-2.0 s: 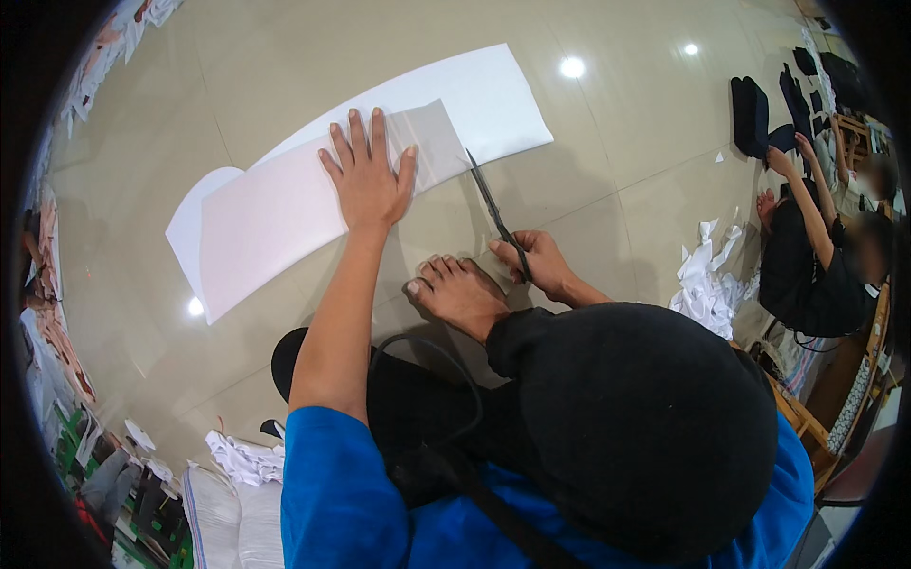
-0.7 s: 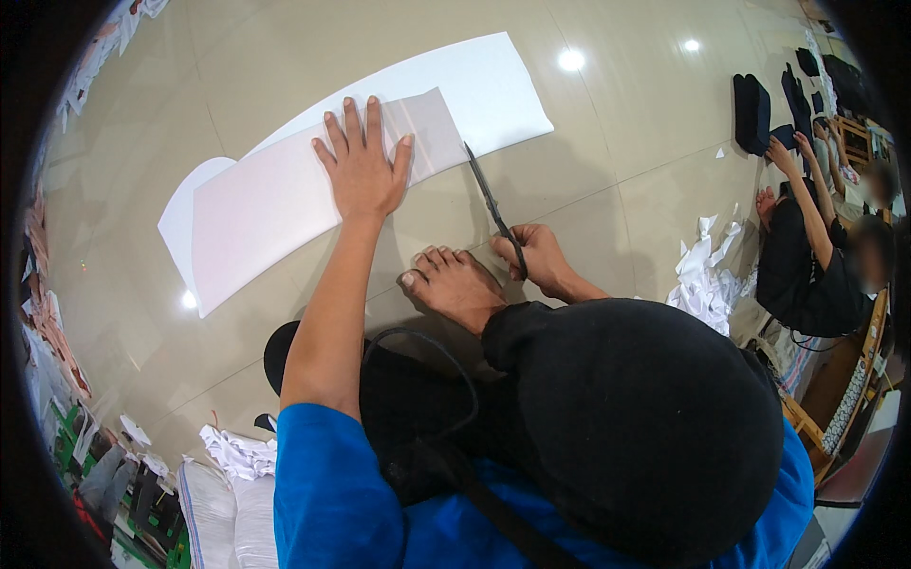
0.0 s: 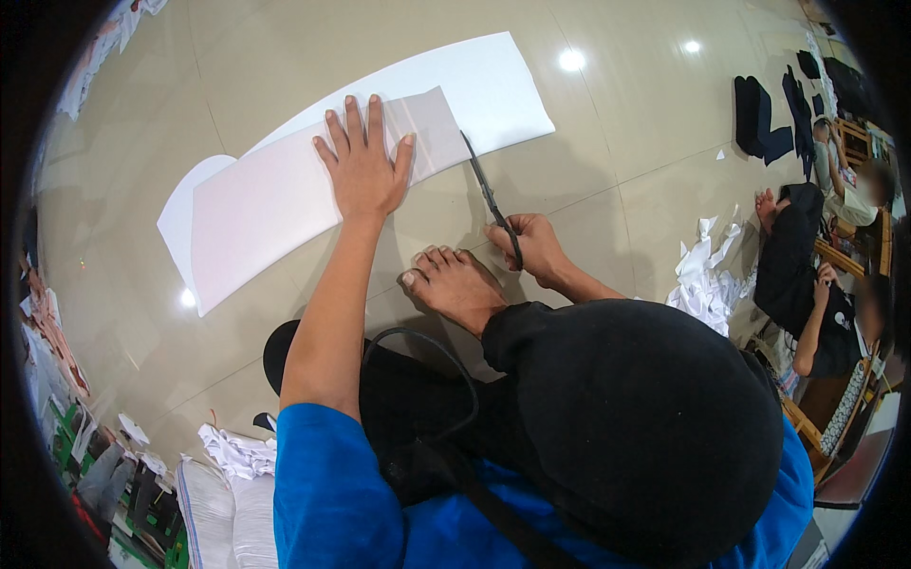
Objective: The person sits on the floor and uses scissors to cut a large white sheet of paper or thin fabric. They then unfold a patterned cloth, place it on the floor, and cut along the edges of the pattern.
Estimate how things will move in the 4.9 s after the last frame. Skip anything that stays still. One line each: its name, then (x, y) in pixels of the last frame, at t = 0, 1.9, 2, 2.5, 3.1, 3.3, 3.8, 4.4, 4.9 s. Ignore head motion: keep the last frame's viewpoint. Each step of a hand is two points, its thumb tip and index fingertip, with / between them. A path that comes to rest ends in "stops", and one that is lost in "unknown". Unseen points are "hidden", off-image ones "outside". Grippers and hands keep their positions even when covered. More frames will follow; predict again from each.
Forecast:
black scissors: (490, 199) (476, 163) (476, 163) (472, 151) (470, 144) (467, 135) (463, 122) (463, 107) (501, 86)
small white fabric offcut: hidden hidden hidden hidden hidden hidden hidden (498, 78) (493, 131)
right hand: (487, 229)/(499, 245) (468, 187)/(479, 206) (468, 187)/(478, 206) (467, 180)/(482, 200) (465, 178)/(482, 195) (461, 164)/(478, 184) (454, 148)/(474, 167) (456, 127)/(469, 147) (501, 92)/(525, 88)

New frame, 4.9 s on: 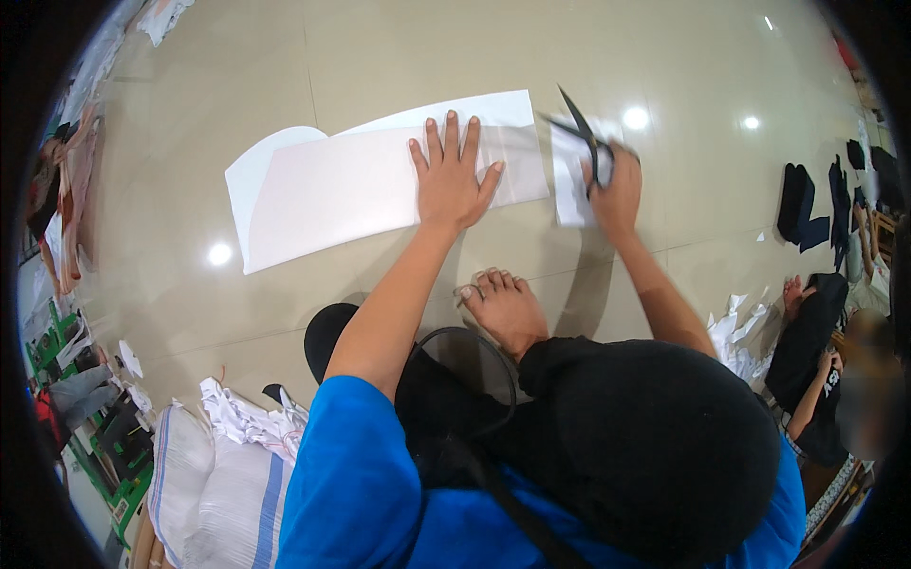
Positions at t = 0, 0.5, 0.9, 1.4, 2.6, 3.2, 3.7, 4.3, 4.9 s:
black scissors: (588, 137) (656, 323) (545, 127) (516, 144) (611, 274) (603, 271) (604, 268) (596, 264) (591, 260)
folded white fabric with pale pink pattern sheet: (382, 178) (382, 178) (382, 178) (396, 171) (439, 129) stops
small white fabric offcut: (574, 176) hidden hidden hidden (634, 352) stops
left hand: (498, 163)/(472, 119) (503, 162)/(474, 118) (470, 150)/(431, 105) (315, 149)/(273, 146) (498, 193)/(480, 144) (507, 190)/(486, 141) (489, 174)/(461, 129) (490, 172)/(462, 129) unknown
right hand: (587, 142)/(607, 143) (544, 287)/(560, 269) (542, 149)/(558, 125) (525, 163)/(539, 126) (611, 300)/(631, 305) (603, 294)/(619, 301) (604, 290)/(622, 298) (597, 287)/(616, 298) (594, 286)/(615, 295)

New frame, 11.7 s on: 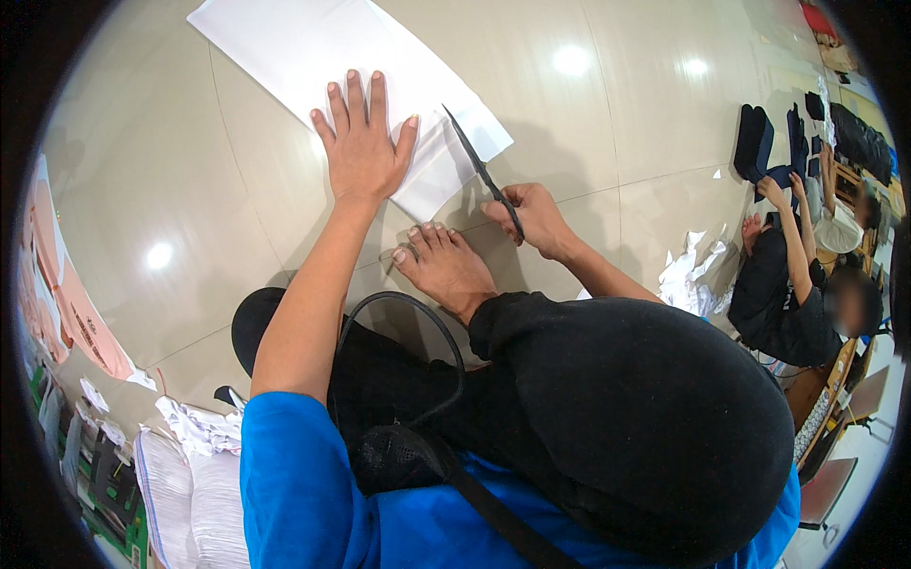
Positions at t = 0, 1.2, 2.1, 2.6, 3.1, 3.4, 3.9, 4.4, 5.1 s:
black scissors: hidden (478, 159) (470, 146) (463, 136) (460, 132) (460, 127) (457, 122) (453, 118) (445, 106)

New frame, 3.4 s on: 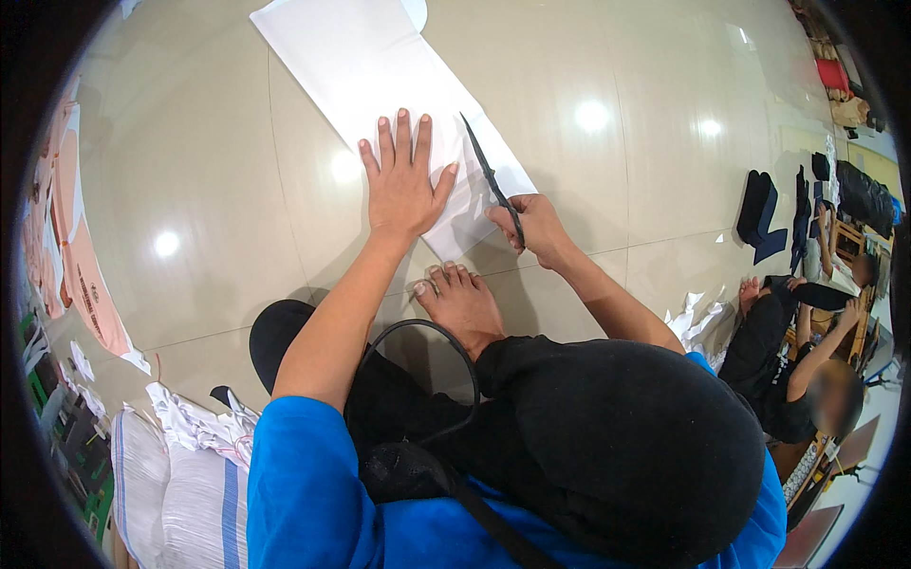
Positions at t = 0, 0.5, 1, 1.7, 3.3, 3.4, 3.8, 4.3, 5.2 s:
black scissors: (491, 176) (489, 172) (486, 167) (481, 156) (469, 135) (468, 132) (466, 122) (459, 111) (454, 101)
right hand: (490, 213)/(504, 229) (486, 207)/(502, 224) (483, 204)/(501, 220) (478, 192)/(496, 207) (462, 165)/(483, 182) (461, 162)/(482, 180) (459, 155)/(480, 171) (455, 143)/(476, 160) (446, 130)/(466, 143)

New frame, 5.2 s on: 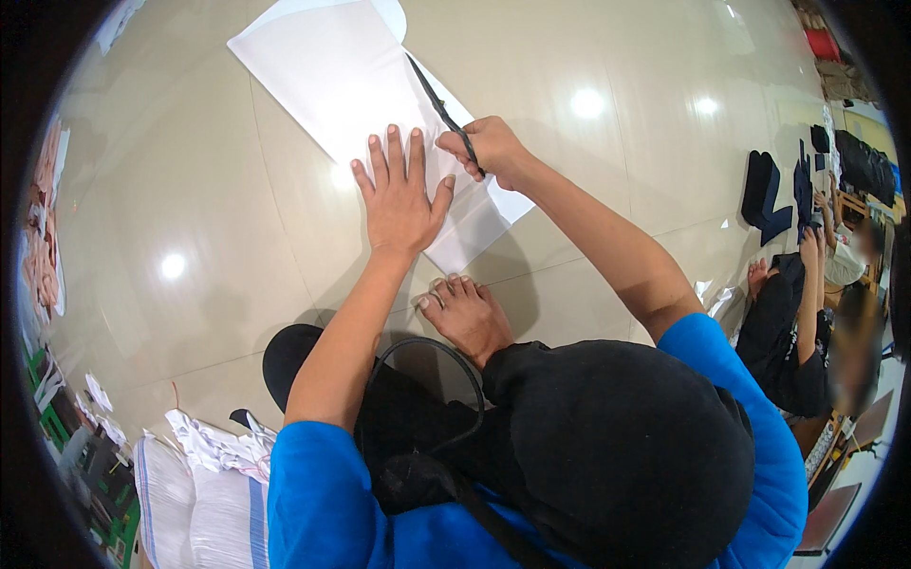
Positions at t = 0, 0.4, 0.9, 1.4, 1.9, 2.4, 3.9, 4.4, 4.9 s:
black scissors: (443, 111) (437, 104) (432, 96) (430, 94) (427, 90) (420, 80) (412, 64) (406, 54) (405, 54)
right hand: (437, 141)/(459, 153) (431, 133)/(451, 146) (426, 126)/(443, 139) (421, 122)/(440, 136) (417, 118)/(439, 131) (412, 107)/(431, 120) (399, 88)/(414, 99) (393, 77)/(410, 88) (393, 78)/(411, 87)

